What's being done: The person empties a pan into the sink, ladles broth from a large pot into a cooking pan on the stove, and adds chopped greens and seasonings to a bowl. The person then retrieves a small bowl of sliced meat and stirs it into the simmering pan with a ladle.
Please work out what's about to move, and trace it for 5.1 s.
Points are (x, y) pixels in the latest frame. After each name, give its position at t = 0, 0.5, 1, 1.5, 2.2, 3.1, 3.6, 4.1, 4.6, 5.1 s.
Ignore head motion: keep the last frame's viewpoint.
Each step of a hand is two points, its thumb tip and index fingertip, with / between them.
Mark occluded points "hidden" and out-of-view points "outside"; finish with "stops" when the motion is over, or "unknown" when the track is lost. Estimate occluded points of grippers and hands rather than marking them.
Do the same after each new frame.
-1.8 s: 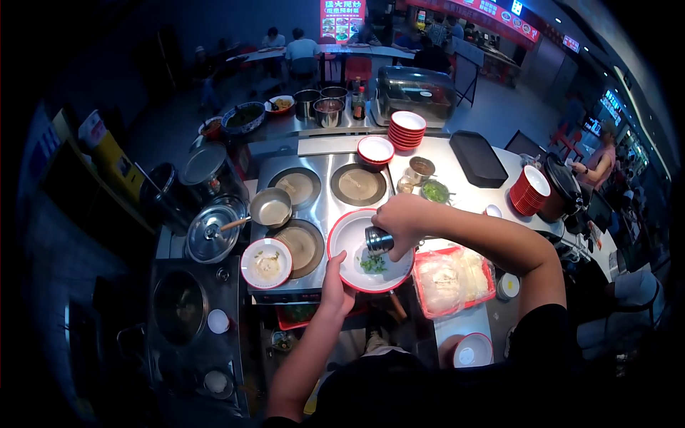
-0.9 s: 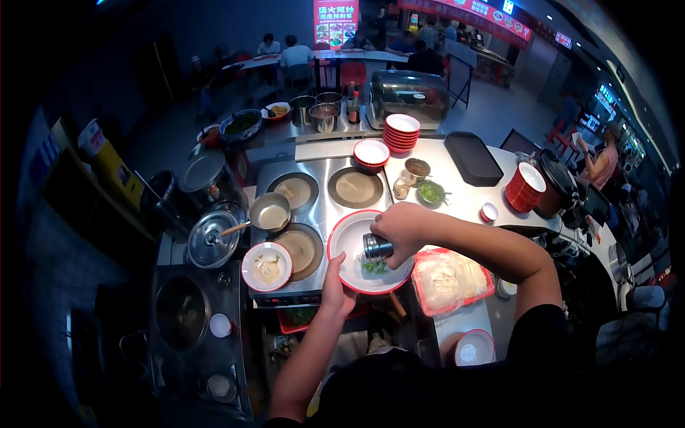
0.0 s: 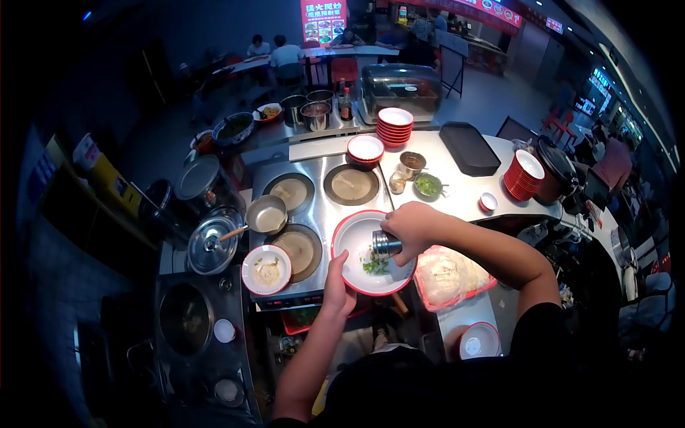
large red-rimmed white bowl with chopped greens: (372, 254) (375, 248) (383, 257) (318, 281) (321, 273) (354, 276) (374, 300) (424, 228) (416, 212) (416, 209)
metal seasoning shaker: (389, 243) (400, 226) (452, 200) (469, 194) (457, 200) stops
left hand: (343, 252)/(354, 245) (347, 247)/(359, 241) (355, 252)/(367, 247) (299, 278)/(311, 272) (306, 269)/(317, 266) (327, 275)/(340, 270) (345, 303)/(351, 297) (345, 266)/(343, 262) (323, 357)/(312, 354) (327, 343)/(325, 343)
right hand: (404, 257)/(402, 233) (409, 246)/(402, 221) (448, 212)/(454, 191) (463, 195)/(472, 198) (449, 201)/(461, 202) (468, 241)/(471, 238) (405, 296)/(401, 316) (447, 230)/(443, 246) (433, 213)/(431, 226) (440, 210)/(446, 219)

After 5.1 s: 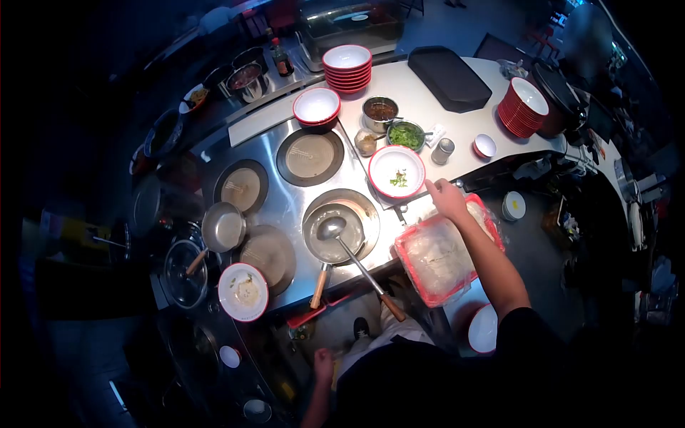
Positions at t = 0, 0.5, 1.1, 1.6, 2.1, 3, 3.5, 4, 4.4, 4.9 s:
small red and white bowl of sliced meat: hidden outside outside outside outside (335, 344) (301, 277) (316, 240) (329, 222) (332, 223)
metal ladle with wooden handle: (360, 266) (360, 266) (360, 266) (360, 266) (360, 266) (360, 266) (356, 258) (374, 273) stops
left hand: (328, 350)/(327, 349) (367, 356)/(364, 357) (443, 398)/(443, 394) (458, 426)/(459, 419) outside/(490, 427) (317, 344)/(334, 332) (286, 269)/(299, 265) (318, 228)/(310, 230) (341, 229)/(322, 211) (338, 240)/(331, 210)
right hand: (428, 182)/(437, 189) (438, 395)/(433, 392) outside outside outside (384, 319)/(404, 293) (374, 298)/(385, 297) (384, 296)/(381, 305) (382, 294)/(376, 303) (383, 295)/(375, 302)

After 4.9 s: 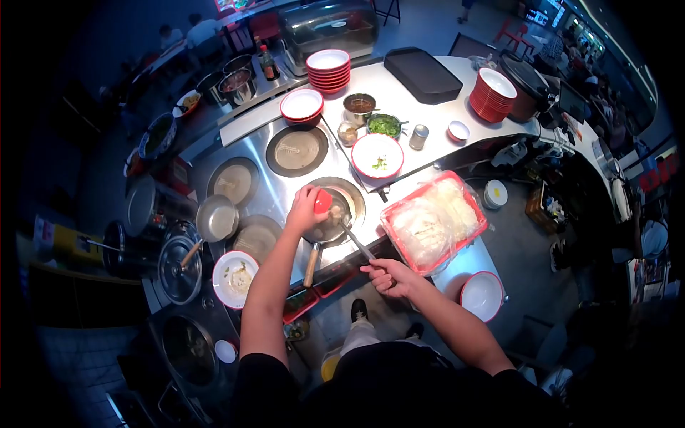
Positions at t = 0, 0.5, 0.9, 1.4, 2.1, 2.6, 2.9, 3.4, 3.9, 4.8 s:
small red and white bowl of sliced meat: (320, 201) (303, 196) (299, 209) (279, 234) (272, 275) (276, 285) (280, 280) (285, 279) (271, 281) (267, 280)
metal ladle with wooden handle: (360, 244) (358, 246) (358, 244) (355, 240) (352, 247) (346, 236) (359, 228) (354, 219) (347, 235) (339, 227)
left hand: (326, 215)/(319, 188) (310, 194)/(303, 187) (281, 201)/(295, 196) (261, 230)/(273, 222) (255, 272)/(268, 259) (259, 285)/(270, 272) (262, 280)/(272, 267) (266, 280)/(274, 269) (256, 278)/(266, 270) (254, 275)/(265, 267)
right hand: (371, 261)/(365, 269) (368, 267)/(367, 277) (370, 266)/(368, 277) (368, 268)/(371, 279) (391, 273)/(398, 271) (382, 257)/(388, 253) (397, 248)/(402, 245) (383, 240)/(389, 237) (390, 258)/(394, 253) (376, 254)/(384, 251)

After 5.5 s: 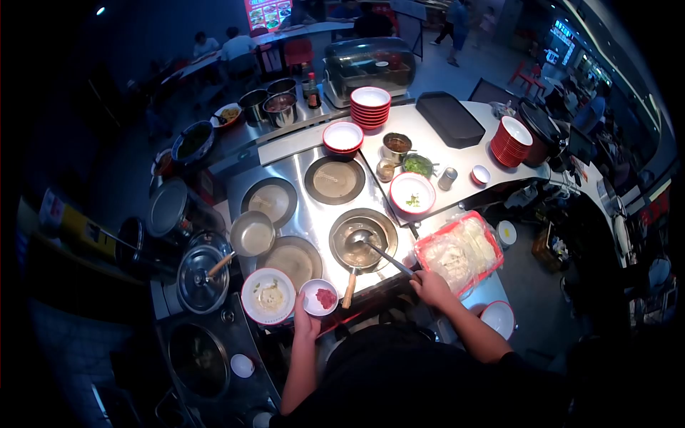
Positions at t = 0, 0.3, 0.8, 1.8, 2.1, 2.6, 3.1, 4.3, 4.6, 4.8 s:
small red and white bowl of sliced meat: (318, 297) (318, 299) (320, 299) (323, 300) (327, 300) stops
left hand: (301, 292)/(310, 287) (301, 293)/(310, 287) (302, 293)/(311, 287) (306, 295)/(316, 289) (309, 295)/(320, 288) stops
right hand: (412, 282)/(417, 281) (419, 284)/(423, 281) (415, 283)/(419, 281) (418, 280)/(422, 278) (416, 285)/(420, 283) (413, 286)/(416, 283) (410, 288)/(414, 286) (409, 279)/(401, 291) (407, 282)/(403, 296) (404, 284)/(406, 298)

